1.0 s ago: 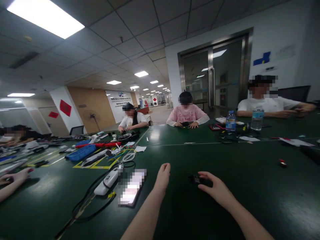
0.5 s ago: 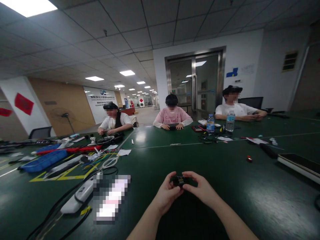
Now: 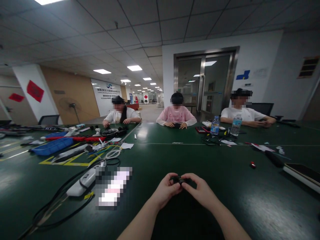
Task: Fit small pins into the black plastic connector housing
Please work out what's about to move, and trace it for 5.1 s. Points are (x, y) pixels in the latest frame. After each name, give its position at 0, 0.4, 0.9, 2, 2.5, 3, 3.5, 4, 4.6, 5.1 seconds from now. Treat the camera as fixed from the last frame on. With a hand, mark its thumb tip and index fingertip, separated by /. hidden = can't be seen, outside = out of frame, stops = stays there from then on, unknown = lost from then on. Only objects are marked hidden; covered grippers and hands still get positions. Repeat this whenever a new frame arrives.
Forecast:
small dark pin insert: hidden hidden hidden hidden (198, 165) (205, 164) (203, 164) (202, 164) (190, 169) hidden
left hand: (180, 185)/(177, 176) (181, 185)/(177, 176) (180, 186)/(176, 173) (178, 183)/(174, 169) (177, 182)/(173, 167) (177, 181)/(172, 167) (177, 182)/(173, 166) (178, 180)/(174, 168) (179, 182)/(176, 171) (179, 182)/(175, 171)
right hand: (183, 184)/(180, 177) (183, 184)/(180, 179) (183, 184)/(180, 178) (186, 177)/(184, 171) (201, 167)/(199, 161) (208, 165)/(205, 160) (205, 165)/(204, 161) (204, 165)/(203, 162) (191, 172)/(190, 166) (184, 182)/(181, 176)

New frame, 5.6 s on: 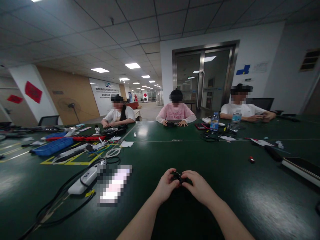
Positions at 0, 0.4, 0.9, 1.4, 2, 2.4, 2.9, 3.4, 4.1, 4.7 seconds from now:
left hand: (181, 181)/(176, 171) (177, 176)/(174, 166) (176, 176)/(174, 167) (178, 179)/(174, 166) (181, 182)/(175, 170) (180, 183)/(174, 167) (181, 181)/(175, 169) (177, 176)/(174, 170) (177, 176)/(175, 168) (171, 170)/(174, 169)
right hand: (184, 183)/(180, 181) (184, 181)/(180, 167) (183, 179)/(179, 175) (183, 176)/(181, 166) (181, 179)/(178, 173) (181, 179)/(179, 172) (183, 174)/(181, 169) (184, 173)/(182, 168) (181, 177)/(178, 171) (181, 179)/(177, 173)

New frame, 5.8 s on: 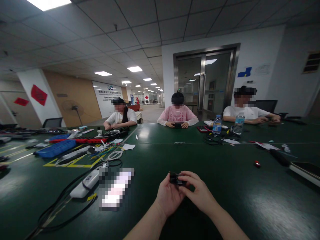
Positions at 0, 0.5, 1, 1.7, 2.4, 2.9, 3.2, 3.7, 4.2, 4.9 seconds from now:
small dark pin insert: hidden hidden hidden hidden (207, 165) (207, 166) (205, 165) (201, 166) (188, 172) hidden
left hand: (172, 172)/(181, 175) (173, 173)/(181, 175) (171, 173)/(182, 176) (172, 173)/(176, 171) (167, 171)/(176, 171) (166, 171)/(175, 170) (167, 171)/(176, 171) (168, 171)/(178, 171) (169, 172)/(179, 172) (170, 172)/(180, 174)
right hand: (183, 188)/(177, 179) (183, 188)/(177, 177) (183, 189)/(177, 182) (185, 181)/(182, 175) (209, 166)/(208, 160) (209, 166)/(207, 161) (208, 167)/(206, 161) (203, 168)/(203, 162) (189, 176)/(188, 168) (182, 186)/(177, 180)

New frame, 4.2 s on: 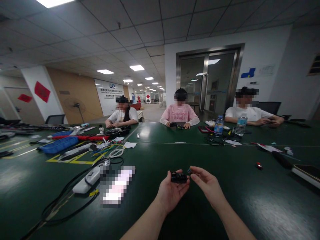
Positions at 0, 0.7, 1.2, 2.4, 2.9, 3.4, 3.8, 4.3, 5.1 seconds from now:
left hand: (171, 170)/(181, 171) (171, 171)/(182, 173) (171, 171)/(181, 173) (171, 172)/(182, 174) (173, 170)/(182, 173) (178, 176)/(178, 171) (179, 179)/(177, 169) stops
right hand: (191, 175)/(189, 168) (183, 185)/(178, 179) (183, 184)/(178, 178) (185, 187)/(177, 177) (187, 183)/(182, 172) (186, 180)/(183, 171) (186, 181)/(184, 171) (187, 182)/(183, 173) (187, 182)/(182, 176)

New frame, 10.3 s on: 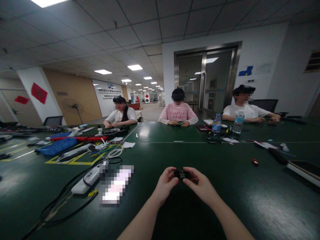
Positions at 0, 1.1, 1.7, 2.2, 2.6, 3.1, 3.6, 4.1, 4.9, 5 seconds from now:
left hand: (179, 179)/(176, 170) (180, 179)/(175, 172) (178, 179)/(173, 164) (180, 181)/(176, 167) stops
right hand: (185, 180)/(182, 169) (184, 181)/(180, 174) stops

